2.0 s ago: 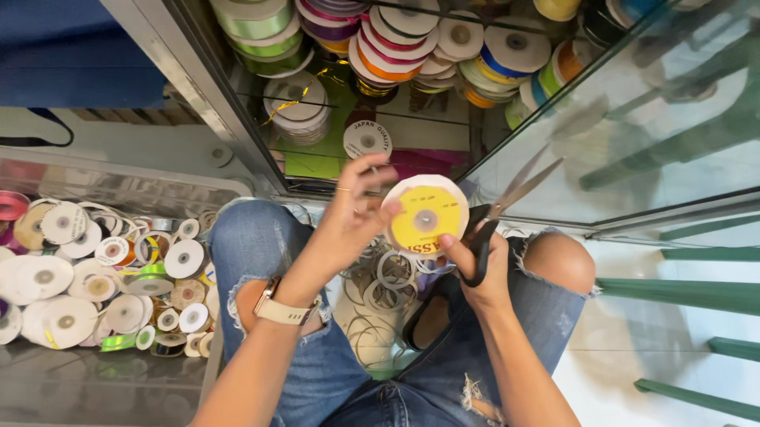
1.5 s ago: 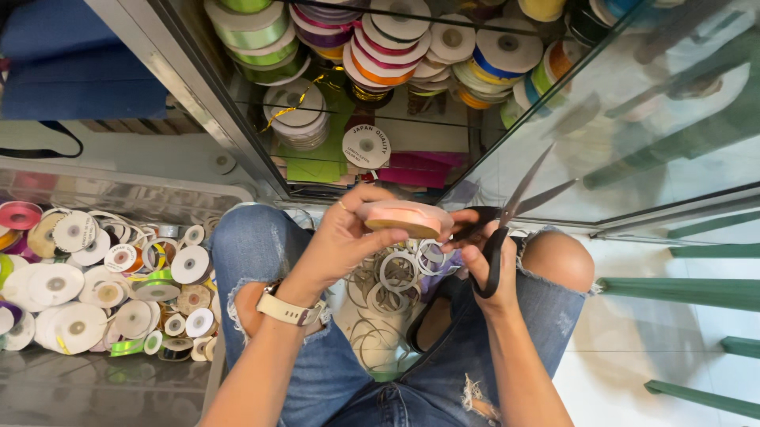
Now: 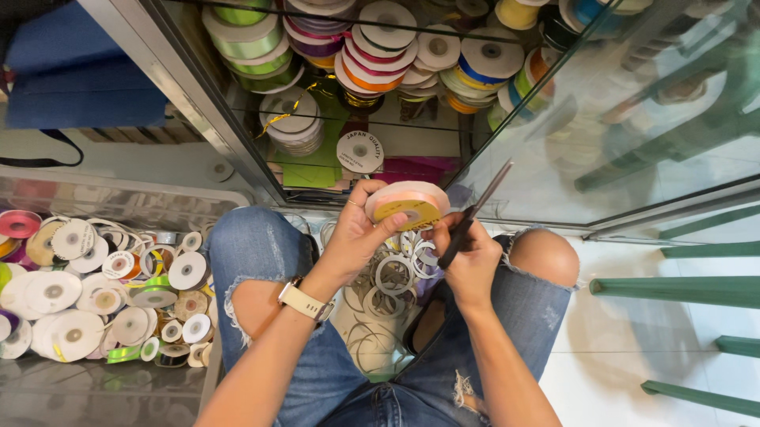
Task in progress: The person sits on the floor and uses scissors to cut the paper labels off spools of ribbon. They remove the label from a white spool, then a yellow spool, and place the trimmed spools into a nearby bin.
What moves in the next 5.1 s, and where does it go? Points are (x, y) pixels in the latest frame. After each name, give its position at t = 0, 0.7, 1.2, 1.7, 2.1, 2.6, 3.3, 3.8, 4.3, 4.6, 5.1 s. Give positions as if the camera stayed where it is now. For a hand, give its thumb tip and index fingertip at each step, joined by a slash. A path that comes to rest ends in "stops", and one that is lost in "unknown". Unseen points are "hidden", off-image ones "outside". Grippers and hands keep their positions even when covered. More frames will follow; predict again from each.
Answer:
pale pink ribbon spool with yellow label: (407, 205) (386, 187) (395, 193) (409, 199) (411, 201) (412, 198) (381, 187) (369, 178) (376, 178) (380, 177) (398, 190)
black-handled scissors: (468, 218) (453, 224) (464, 223) (462, 212) (461, 206) (464, 208) (439, 218) (412, 230) (418, 226) (422, 230) (432, 221)
left hand: (400, 213)/(388, 192) (385, 196)/(366, 174) (374, 189)/(374, 182) (393, 207)/(390, 192) (396, 210)/(391, 194) (400, 207)/(394, 190) (380, 189)/(363, 175) (367, 184)/(353, 166) (373, 186)/(360, 168) (374, 185)/(355, 163) (394, 199)/(375, 171)
right hand: (432, 223)/(437, 225) (418, 235)/(423, 231) (430, 220)/(440, 210) (435, 212)/(444, 205) (435, 214)/(442, 209) (432, 220)/(436, 213) (408, 238)/(416, 229) (388, 259)/(391, 252) (395, 255)/(405, 260) (401, 261)/(408, 265) (416, 256)/(409, 255)

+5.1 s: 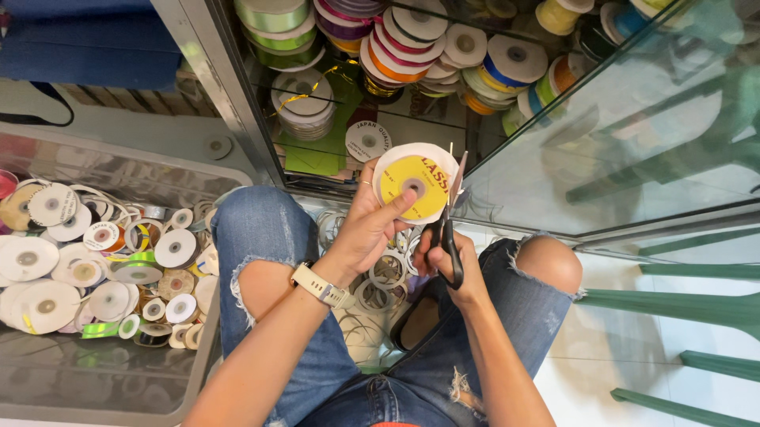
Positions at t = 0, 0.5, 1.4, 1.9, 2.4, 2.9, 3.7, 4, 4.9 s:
pale pink ribbon spool with yellow label: (416, 184) (420, 192) (411, 210) (401, 222) (402, 223) (406, 220) (414, 206) (415, 206) (422, 222)
black-handled scissors: (446, 218) (455, 229) (448, 237) (440, 241) (449, 245) (463, 251) (452, 238) (455, 237) (461, 250)
left hand: (412, 192)/(394, 162) (412, 202)/(398, 165) (415, 228)/(425, 180) (409, 241)/(412, 208) (416, 235)/(414, 207) (414, 228)/(402, 168) (419, 210)/(415, 168) (421, 211)/(418, 171) (428, 235)/(432, 193)
right hand: (429, 251)/(418, 250) (458, 269)/(429, 271) (430, 268)/(431, 268) (422, 275)/(428, 274) (439, 283)/(447, 283) (454, 295)/(463, 290) (432, 285)/(426, 259) (433, 279)/(435, 268) (446, 298)/(447, 276)

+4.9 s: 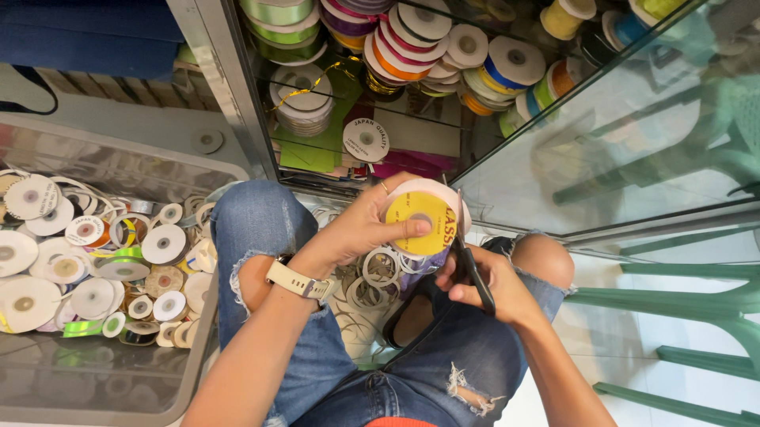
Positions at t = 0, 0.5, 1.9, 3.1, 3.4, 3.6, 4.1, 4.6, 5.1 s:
pale pink ribbon spool with yellow label: (425, 218) (427, 226) (428, 241) (423, 180) (414, 184) (415, 185) (418, 188) (414, 179) (421, 190)
black-handled scissors: (461, 247) (470, 254) (474, 257) (454, 224) (441, 232) (441, 226) (443, 222) stops
left hand: (431, 231)/(434, 190) (436, 243)/(442, 201) (439, 261)/(446, 228) (434, 204)/(428, 186) (426, 198)/(421, 198) (434, 191)/(428, 189) (435, 196)/(430, 188) (433, 192)/(423, 181) (432, 200)/(428, 186)
right hand: (446, 293)/(446, 272) (458, 299)/(466, 285) (463, 305)/(474, 288) (428, 254)/(436, 247) (417, 270)/(411, 241) (415, 264)/(414, 243) (418, 251)/(427, 245) (421, 253)/(433, 253) (424, 252)/(433, 245)

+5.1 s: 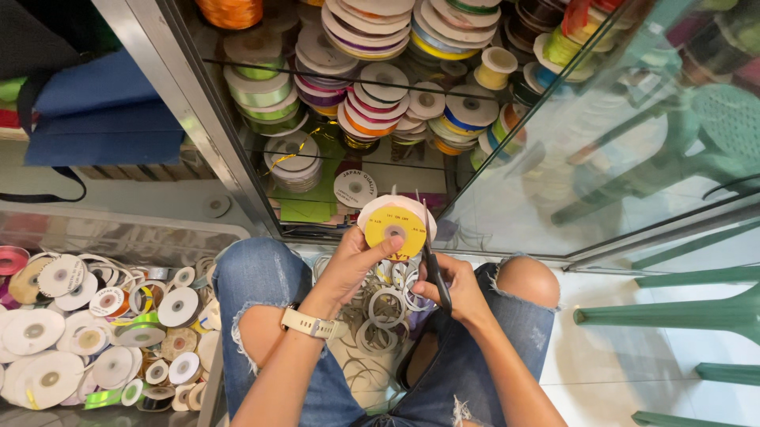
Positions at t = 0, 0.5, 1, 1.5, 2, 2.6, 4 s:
left hand: (405, 237)/(402, 224) (400, 236)/(394, 216) (406, 241)/(399, 219) (399, 238)/(386, 208) (395, 229)/(388, 211) (399, 231)/(396, 215) (398, 232)/(387, 208)

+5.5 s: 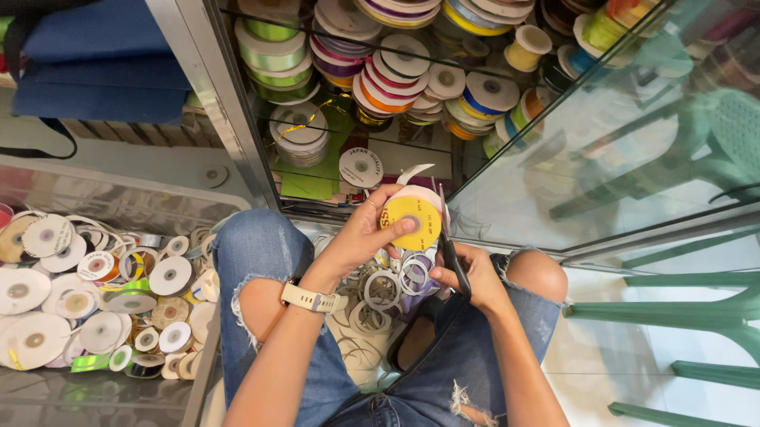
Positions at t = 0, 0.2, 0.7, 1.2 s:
pale pink ribbon spool with yellow label: (412, 218) (408, 217) (405, 210) (398, 206)
left hand: (415, 223)/(413, 190) (409, 218)/(407, 187) (406, 213)/(397, 184) (396, 201)/(392, 183)

